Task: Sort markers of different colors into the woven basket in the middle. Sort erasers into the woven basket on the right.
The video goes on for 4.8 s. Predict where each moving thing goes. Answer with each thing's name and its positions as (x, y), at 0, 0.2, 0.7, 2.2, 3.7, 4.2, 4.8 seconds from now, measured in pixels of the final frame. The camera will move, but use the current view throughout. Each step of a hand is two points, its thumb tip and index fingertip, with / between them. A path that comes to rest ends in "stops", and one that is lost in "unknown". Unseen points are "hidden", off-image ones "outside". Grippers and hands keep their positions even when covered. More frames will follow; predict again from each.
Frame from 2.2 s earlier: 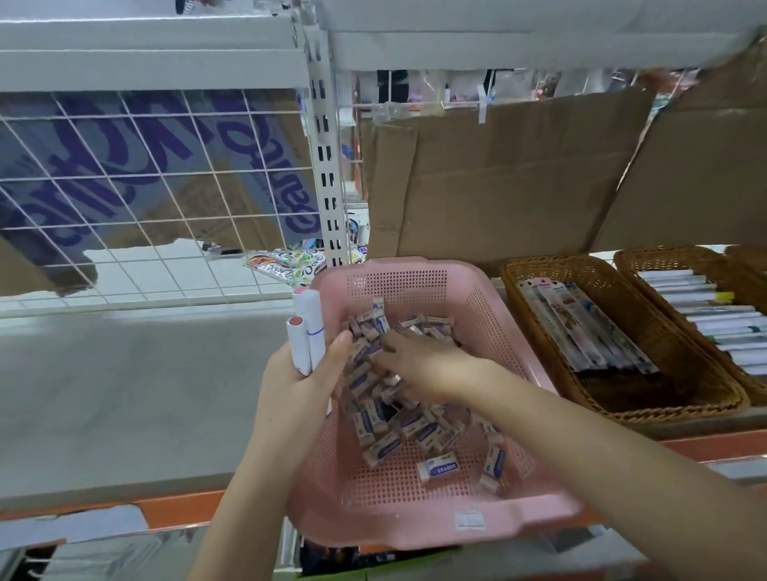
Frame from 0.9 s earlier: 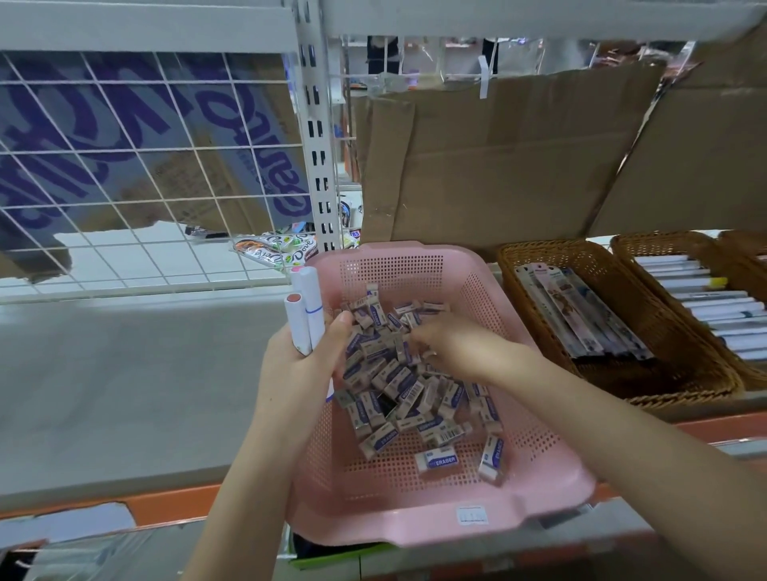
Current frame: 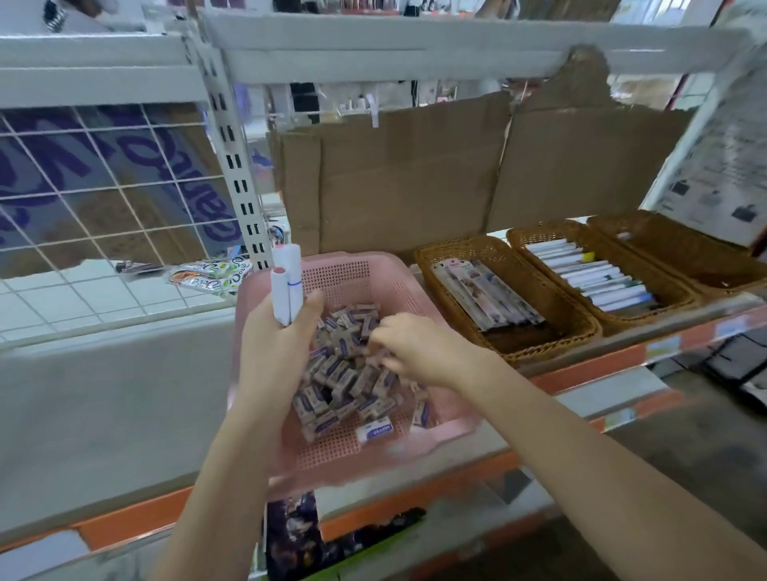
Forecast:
bunch of white markers: (286, 284) (338, 271) (551, 240) (568, 248) (547, 246) stops
left hand: (315, 288)/(301, 327) (368, 276)/(354, 316) (583, 245)/(581, 277) (581, 249)/(564, 251) (582, 259)/(562, 264) (449, 281)/(429, 283) (331, 335)/(313, 339)
right hand: (376, 353)/(370, 343) (432, 330)/(425, 325) (626, 276)/(609, 276) (663, 290)/(667, 306) (640, 260)/(641, 272) (509, 264)/(501, 271) (376, 326)/(373, 325)

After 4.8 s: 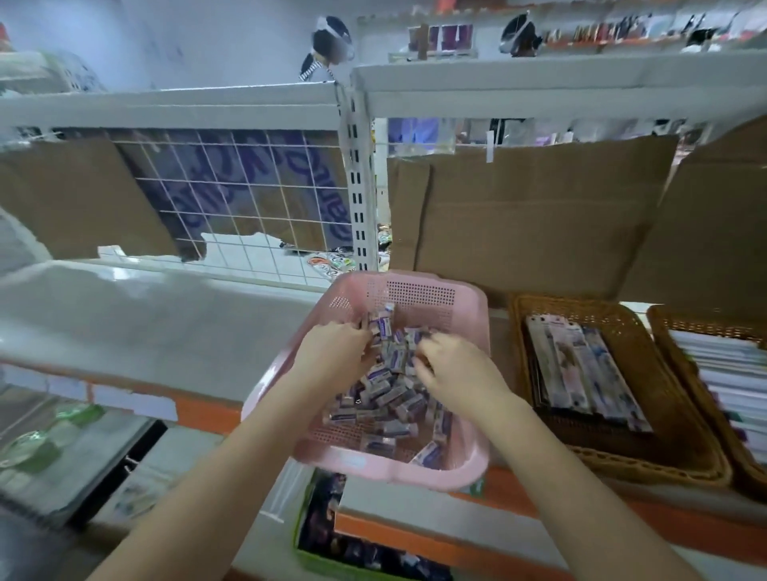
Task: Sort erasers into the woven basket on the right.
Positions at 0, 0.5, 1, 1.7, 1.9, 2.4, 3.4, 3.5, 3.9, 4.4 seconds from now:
left hand: (374, 342)/(363, 340) (388, 354)/(383, 353) (400, 397)/(397, 373) (416, 418)/(418, 373) (416, 414)/(421, 379) (407, 397)/(408, 389) (439, 364)/(450, 338) (437, 366)/(449, 338) (417, 368)/(448, 349) (369, 353)/(393, 340)
right hand: (412, 348)/(415, 348) (399, 394)/(399, 395) (411, 432)/(414, 467) (413, 431)/(413, 461) (411, 430)/(412, 460) (412, 429)/(411, 457) (409, 430)/(413, 461) (409, 432)/(413, 462) (406, 432)/(410, 462) (399, 417)/(415, 440)

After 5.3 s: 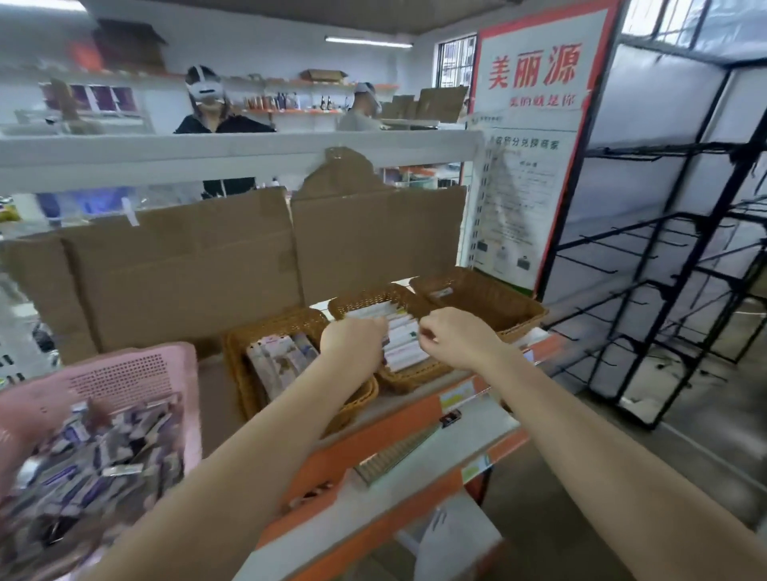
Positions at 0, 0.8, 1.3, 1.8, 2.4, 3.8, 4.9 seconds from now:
white and blue eraser: hidden hidden hidden (483, 329) (477, 328) (440, 301) (433, 303)
white and blue eraser: hidden hidden hidden (492, 319) (483, 313) (450, 297) (453, 292)
left hand: (362, 335)/(373, 319) (482, 294)/(485, 284) (491, 321)/(483, 310) (502, 327)/(480, 314) (483, 310)/(477, 312) (437, 294)/(433, 286) (489, 307)/(478, 305)
right hand: (419, 330)/(433, 342) (502, 294)/(508, 299) (502, 308)/(497, 311) (501, 308)/(496, 311) (485, 309)/(479, 308) (451, 292)/(445, 287) (490, 311)/(481, 309)

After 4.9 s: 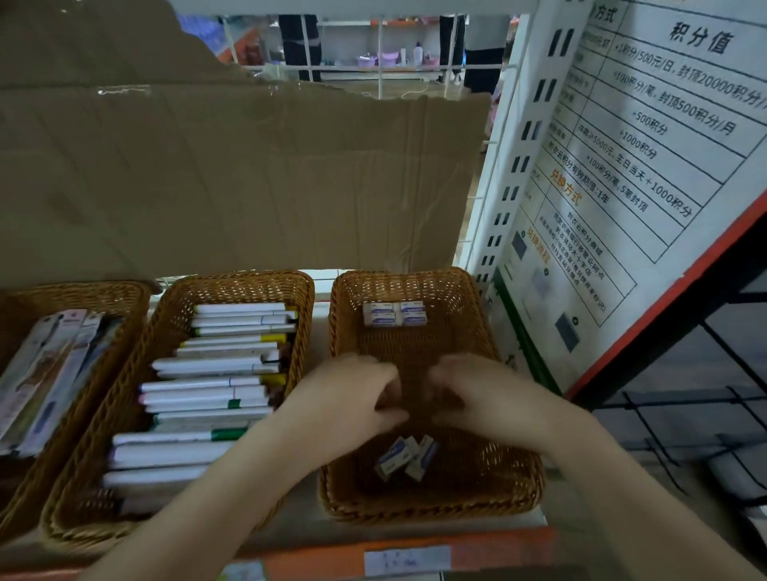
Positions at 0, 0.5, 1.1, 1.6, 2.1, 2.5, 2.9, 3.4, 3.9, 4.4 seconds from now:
white and blue eraser: (393, 458) (402, 441) (392, 331) (390, 331) (392, 330) (392, 328) (381, 337) stops
white and blue eraser: (422, 458) (424, 449) (425, 337) (413, 331) (409, 329) (411, 327) (415, 334) stops
white and blue eraser: (409, 449) (409, 449) (409, 449) (409, 449) (409, 449) (409, 449) (399, 454) (388, 354) (381, 344) (383, 349)
left hand: (415, 406)/(405, 385) (413, 444)/(404, 424) (395, 313)/(384, 311) (384, 311)/(378, 302) (385, 320)/(391, 299) (391, 323)/(383, 315) (413, 487)/(396, 492) (416, 492)/(394, 493) (419, 498)/(399, 498) (408, 473)/(394, 479)
right hand: (424, 408)/(412, 393) (425, 438)/(412, 420) (421, 337)/(428, 323) (415, 330)/(416, 304) (414, 325)/(409, 304) (411, 341)/(406, 320) (397, 448)/(382, 445) (387, 349)/(388, 338) (380, 343)/(382, 329) (405, 358)/(404, 343)

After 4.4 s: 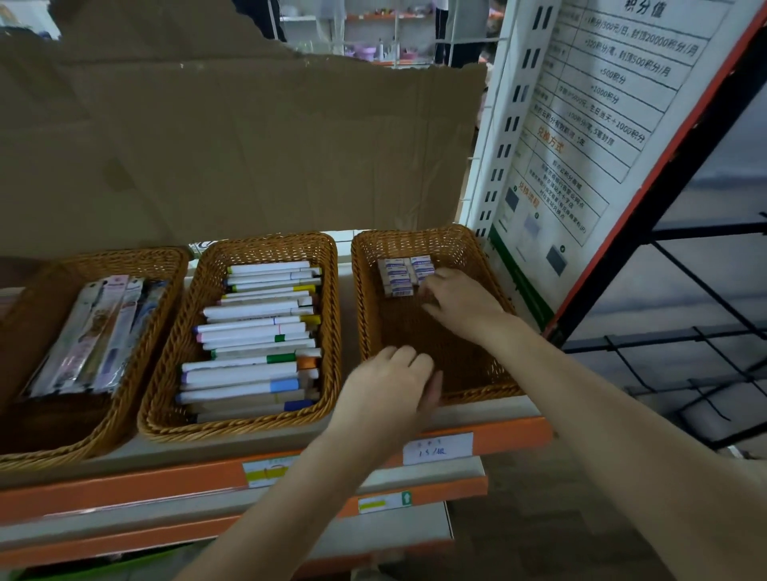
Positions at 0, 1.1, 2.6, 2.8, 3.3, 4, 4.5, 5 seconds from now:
left hand: (437, 368)/(424, 381) outside outside outside outside outside outside outside
right hand: (420, 298)/(417, 287) (65, 361)/(88, 353) outside outside outside outside outside outside

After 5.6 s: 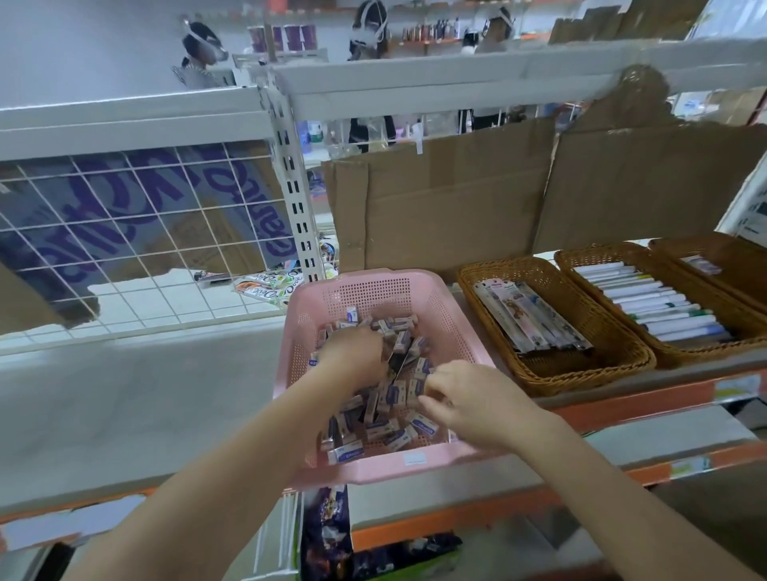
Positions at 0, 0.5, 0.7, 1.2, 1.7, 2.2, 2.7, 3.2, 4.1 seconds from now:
handful of white and blue erasers: hidden (390, 296) (477, 289) hidden hidden hidden outside outside outside
white and blue eraser: hidden hidden hidden hidden hidden hidden hidden (751, 314) outside
left hand: (376, 353)/(367, 356) (458, 291)/(446, 288) (550, 285)/(532, 277) (717, 280)/(701, 285) outside/(754, 257) outside/(757, 291) outside (750, 310)/(741, 306) outside
right hand: (413, 387)/(426, 396) (507, 291)/(510, 301) (599, 287)/(601, 299) outside outside outside outside outside/(766, 305) outside

